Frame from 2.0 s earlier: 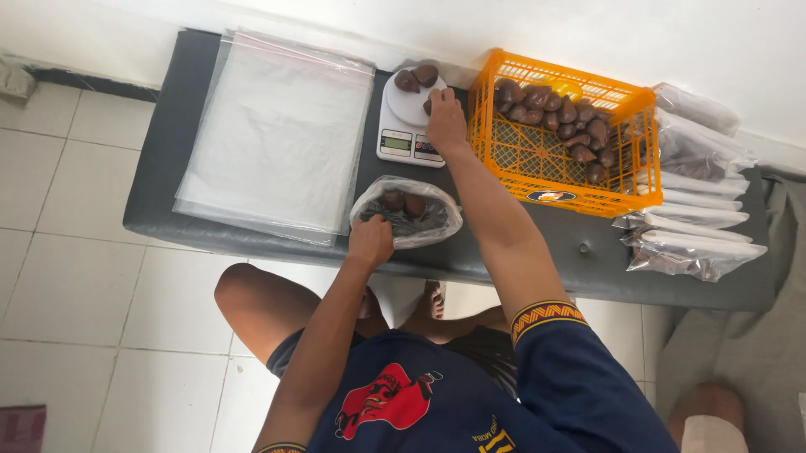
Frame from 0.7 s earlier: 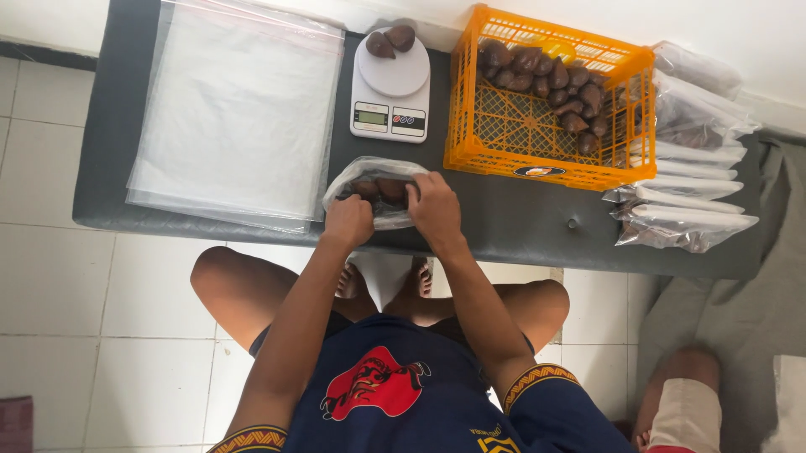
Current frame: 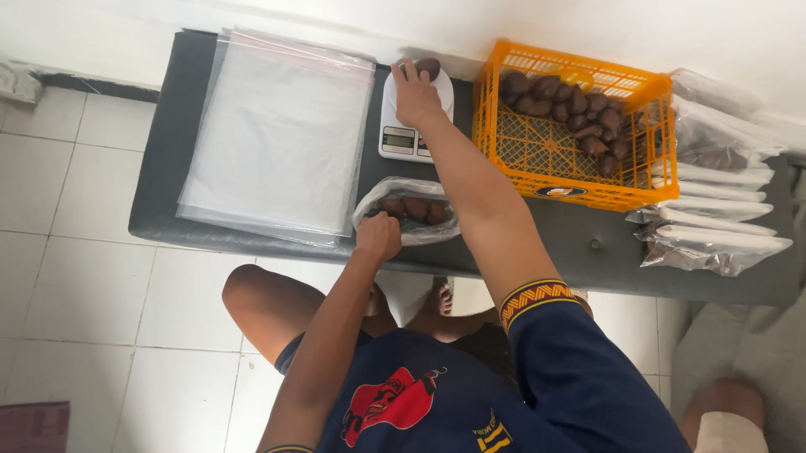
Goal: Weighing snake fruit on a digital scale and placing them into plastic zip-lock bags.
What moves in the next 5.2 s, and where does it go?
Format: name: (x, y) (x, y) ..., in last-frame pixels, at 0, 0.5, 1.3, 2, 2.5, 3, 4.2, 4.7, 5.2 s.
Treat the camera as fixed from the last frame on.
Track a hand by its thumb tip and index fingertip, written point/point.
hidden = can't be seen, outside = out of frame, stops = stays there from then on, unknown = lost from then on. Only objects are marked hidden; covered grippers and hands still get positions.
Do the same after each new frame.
brown snake fruit: (404, 73) (407, 101) (427, 217) (395, 210) (383, 218) hidden hidden hidden hidden
brown snake fruit: (428, 69) (428, 69) (428, 69) (428, 69) (428, 69) (428, 69) (423, 170) (413, 216) hidden
left hand: (390, 231)/(390, 239) (390, 232)/(390, 238) (386, 238)/(384, 211) (397, 218)/(394, 195) (382, 229)/(371, 222) (398, 187)/(391, 179) (388, 213)/(388, 199) (407, 218)/(398, 203) (353, 216)/(337, 206)
right hand: (412, 105)/(394, 64) (408, 115)/(401, 98) (417, 219)/(425, 204) (412, 211)/(407, 200) (432, 222)/(428, 215) (441, 202)/(438, 197) (411, 185)/(431, 154) (415, 232)/(415, 211) (464, 224)/(473, 214)

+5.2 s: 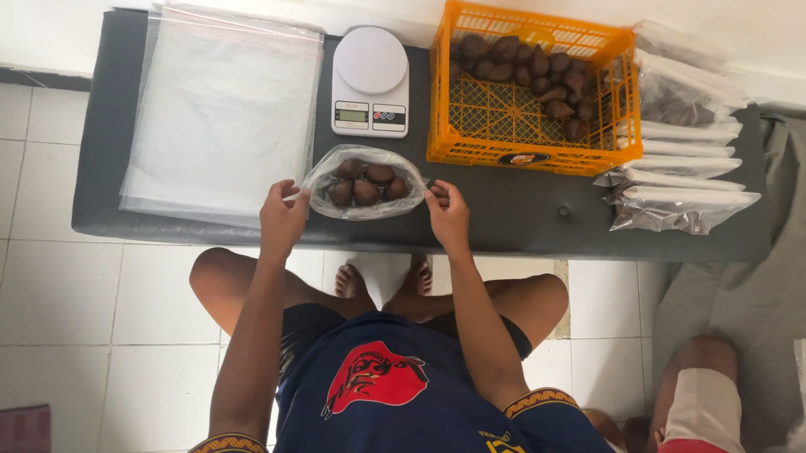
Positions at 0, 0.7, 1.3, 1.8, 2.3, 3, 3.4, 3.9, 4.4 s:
clear zip-lock bag: (366, 182) (367, 190) (372, 173) (372, 174) (380, 171) (386, 170) (390, 162) (382, 171) (387, 167)
left hand: (308, 191)/(292, 182) (328, 195)/(321, 197) (289, 163)/(287, 158) (325, 156)/(327, 158) (300, 158)/(301, 146) (347, 172)/(345, 156) (292, 136)/(294, 123) (336, 152)/(333, 143) (303, 141)/(299, 134)
right hand: (427, 193)/(436, 183) (418, 189)/(413, 182) (447, 173)/(449, 166) (431, 173)/(419, 171) (461, 171)/(466, 159) (441, 162)/(446, 158) (482, 154)/(479, 137) (438, 181)/(433, 171) (471, 164)/(475, 150)

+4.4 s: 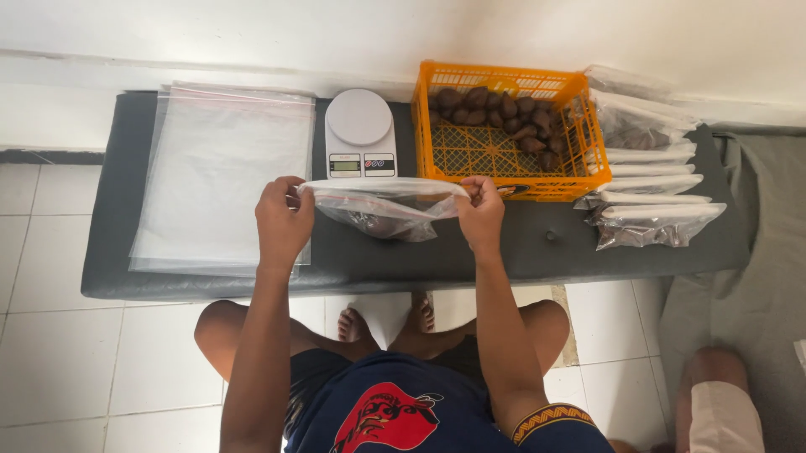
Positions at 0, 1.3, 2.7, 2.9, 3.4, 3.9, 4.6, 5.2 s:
clear zip-lock bag: (383, 208) (385, 207) (385, 208) (377, 200) (349, 181) (243, 92) (292, 179) (288, 181)
left hand: (305, 190)/(301, 184) (314, 195)/(315, 194) (319, 210)/(314, 209) (286, 185)/(284, 188) (230, 153)/(224, 125) (86, 71)/(102, 58) (263, 260)/(258, 253) (259, 240)/(252, 240)
right hand: (460, 199)/(462, 185) (468, 194)/(461, 185) (447, 171)/(456, 173) (458, 170)/(455, 160) (455, 133)/(443, 119) (358, 12)/(378, 44) (374, 229)/(370, 215) (348, 233)/(348, 222)

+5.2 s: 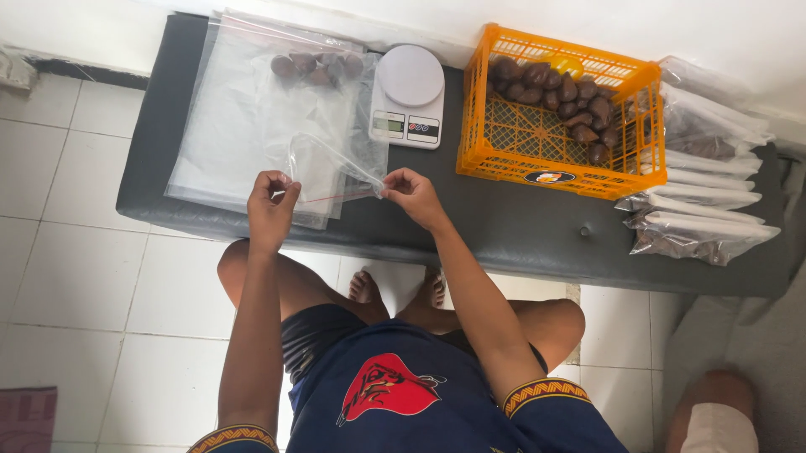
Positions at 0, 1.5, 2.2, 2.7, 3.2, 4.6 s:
clear zip-lock bag: (331, 130) (332, 136) (334, 139) (342, 137) (336, 143) (339, 145)
left hand: (295, 186)/(288, 185) (270, 208)/(263, 204) (276, 229)/(273, 225) (312, 218)/(305, 189) (418, 177)/(429, 174) (285, 226)/(286, 232)
right hand: (382, 194)/(384, 183) (419, 186)/(418, 178) (419, 197)/(421, 194) (424, 196)/(425, 195) (428, 194)/(427, 195) (428, 201)/(428, 200)

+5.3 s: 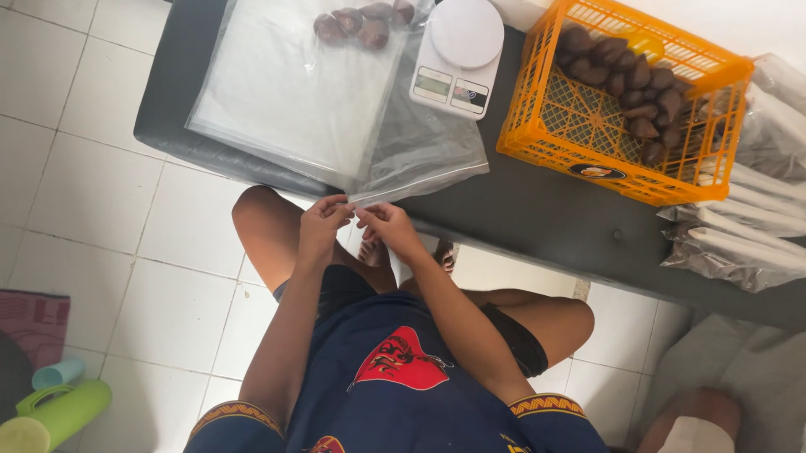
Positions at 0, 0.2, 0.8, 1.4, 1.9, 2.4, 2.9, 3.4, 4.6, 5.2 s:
clear zip-lock bag: (393, 111) (394, 109) (389, 113) (387, 107) (361, 117) (365, 109) (364, 109) (370, 107) (365, 116) (355, 107)
left hand: (353, 207)/(346, 198) (351, 199)/(350, 196) (347, 194)/(346, 194) (352, 213)/(346, 203) (292, 209)/(271, 186) (360, 89)/(353, 60) (359, 88)/(353, 58) (370, 102)/(352, 57) (314, 194)/(322, 172) (285, 182)/(286, 182)
right hand: (358, 211)/(361, 211) (357, 202)/(358, 210) (387, 226)/(385, 227) (470, 167)/(478, 167) (437, 178)/(444, 163) (358, 98)/(366, 67) (359, 98)/(364, 68) (369, 145)/(383, 113) (404, 203)/(408, 164) (420, 187)/(421, 186)

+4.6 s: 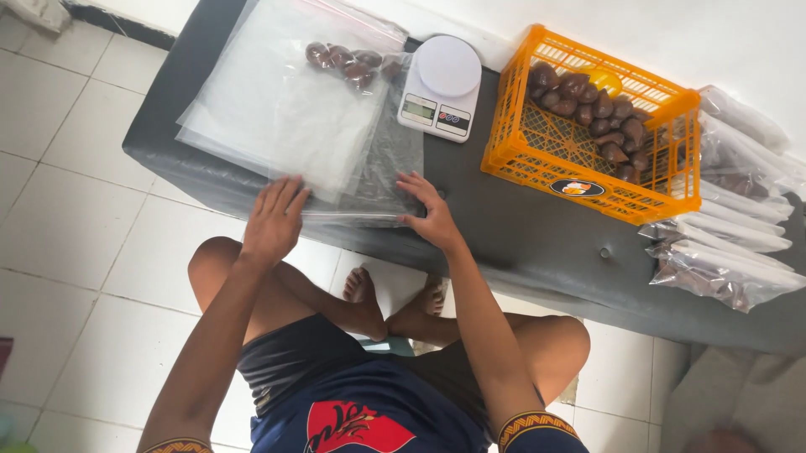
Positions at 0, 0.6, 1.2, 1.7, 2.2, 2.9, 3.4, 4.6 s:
clear zip-lock bag: (353, 136) (343, 125) (347, 124) (347, 124) (348, 122) (349, 125) (350, 124) (353, 117)
left hand: (299, 214)/(308, 191) (271, 196)/(271, 196) (274, 187)/(269, 179) (347, 222)/(355, 193) (345, 213)/(339, 180) (289, 207)/(302, 193) (290, 208)/(297, 203) (304, 187)/(305, 189)
right hand: (391, 220)/(395, 181) (407, 204)/(408, 203) (412, 201)/(415, 198) (414, 202)/(414, 195) (360, 219)/(364, 187) (378, 221)/(376, 208) (388, 208)/(380, 203) (402, 193)/(391, 190)

